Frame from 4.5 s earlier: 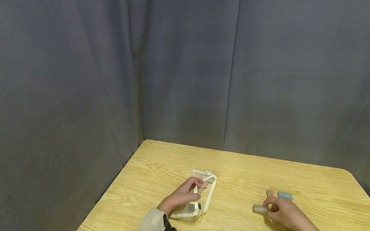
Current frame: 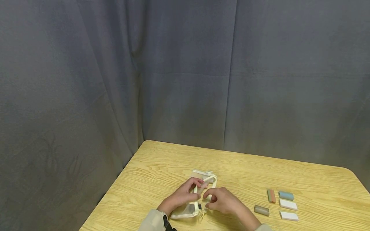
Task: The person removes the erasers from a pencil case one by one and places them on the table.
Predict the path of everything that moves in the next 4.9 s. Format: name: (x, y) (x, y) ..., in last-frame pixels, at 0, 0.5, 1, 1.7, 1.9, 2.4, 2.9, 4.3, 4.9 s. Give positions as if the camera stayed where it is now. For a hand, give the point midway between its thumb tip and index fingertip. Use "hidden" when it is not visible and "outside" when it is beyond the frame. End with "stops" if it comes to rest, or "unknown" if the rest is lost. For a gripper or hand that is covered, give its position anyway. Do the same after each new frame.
black rectangular eraser: (196, 208) (196, 208) (196, 208) (197, 208) (197, 208) (198, 207) (203, 205) (219, 196) (226, 194)
right hand: (205, 198) (202, 199) (201, 201) (201, 202) (201, 202) (202, 202) (206, 200) (222, 193) (228, 191)

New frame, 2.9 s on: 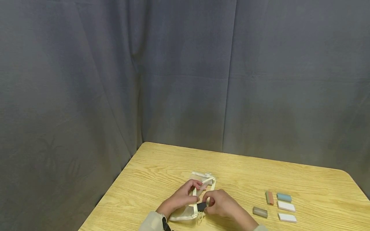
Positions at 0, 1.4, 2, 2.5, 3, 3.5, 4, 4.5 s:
black rectangular eraser: (202, 207) (218, 198) (225, 196) (230, 195) (234, 192) (239, 190) (244, 190) (248, 189)
right hand: (205, 202) (220, 195) (226, 193) (231, 191) (235, 190) (240, 187) (244, 187) (248, 186)

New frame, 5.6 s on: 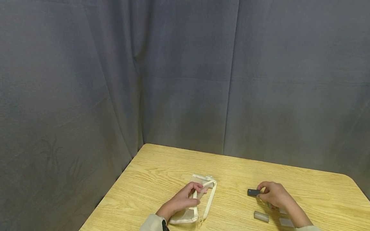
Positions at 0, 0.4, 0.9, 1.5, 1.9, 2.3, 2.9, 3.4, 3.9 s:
right hand: (254, 189) (254, 188) (249, 186) (245, 191) (243, 194) (235, 194) (219, 190) (212, 185) (208, 182)

